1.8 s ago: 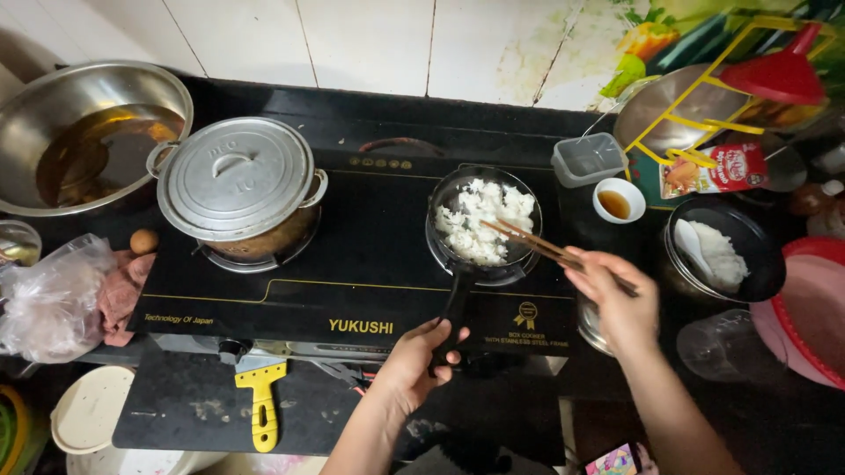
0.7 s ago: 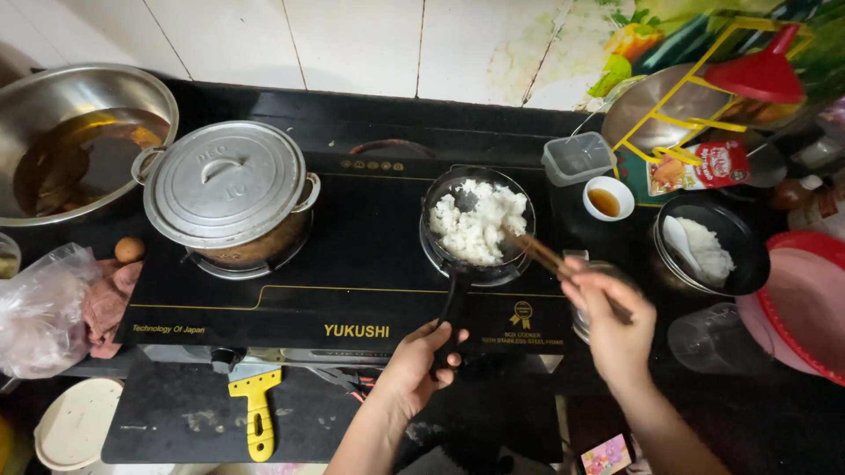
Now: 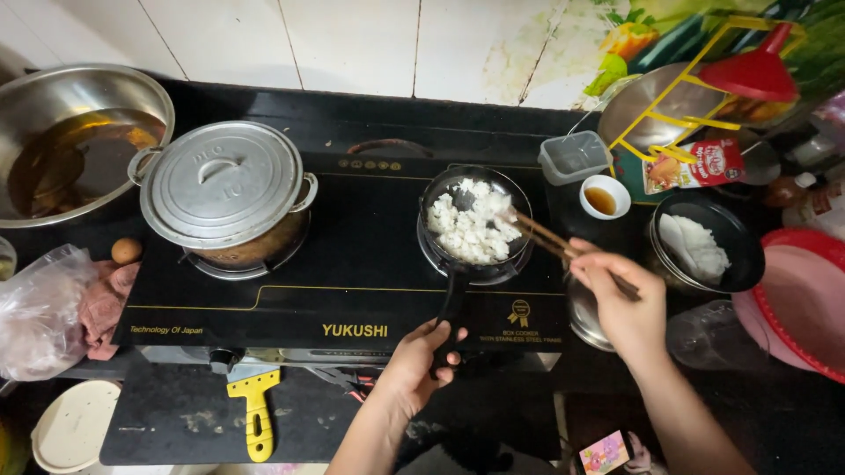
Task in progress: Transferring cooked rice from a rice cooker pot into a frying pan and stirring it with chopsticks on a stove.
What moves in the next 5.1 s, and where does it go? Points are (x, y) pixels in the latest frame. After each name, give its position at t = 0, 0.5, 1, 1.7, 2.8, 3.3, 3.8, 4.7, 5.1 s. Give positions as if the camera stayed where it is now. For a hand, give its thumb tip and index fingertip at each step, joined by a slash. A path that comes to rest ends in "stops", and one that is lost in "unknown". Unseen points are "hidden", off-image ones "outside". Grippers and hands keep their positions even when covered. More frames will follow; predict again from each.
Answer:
pair of wooden chopsticks: (569, 253) (567, 265) (571, 215) (569, 229) (530, 244) (568, 247) (547, 256) (558, 275) (565, 257)
right hand: (585, 265)/(575, 267) (588, 268)/(577, 274) (587, 209)/(575, 213) (606, 209)/(605, 198) (570, 255)/(572, 259) (595, 259)/(594, 266) (576, 272)/(573, 281) (588, 282)/(583, 292) (594, 265)/(592, 275)

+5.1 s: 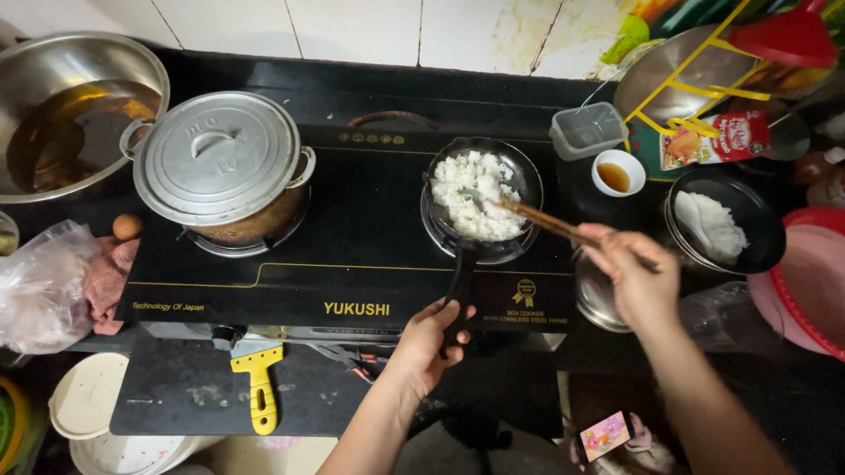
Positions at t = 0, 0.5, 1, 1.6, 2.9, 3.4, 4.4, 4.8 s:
pair of wooden chopsticks: (574, 234) (599, 212) (598, 208) (603, 156) (516, 234) (551, 229) (535, 267) (561, 227)
right hand: (605, 241)/(603, 252) (629, 209)/(626, 218) (626, 185)/(619, 197) (610, 128)/(615, 126) (546, 251)/(538, 254) (562, 258)/(547, 258) (560, 293)/(545, 302) (582, 254)/(564, 262)

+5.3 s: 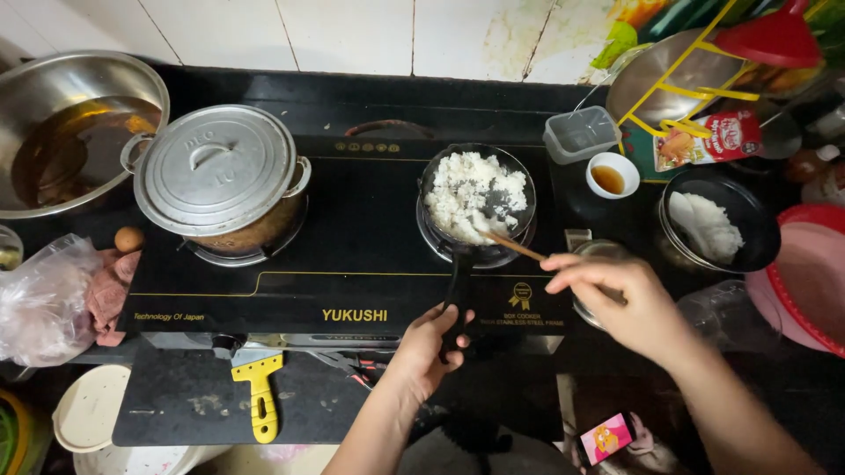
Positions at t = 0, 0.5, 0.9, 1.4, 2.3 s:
pair of wooden chopsticks: (552, 264) (556, 219) (594, 195) (547, 224) (523, 247)
right hand: (575, 273)/(554, 284) (571, 226)/(550, 238) (604, 175)/(594, 178) (582, 210)/(595, 200) (554, 266)/(552, 281)

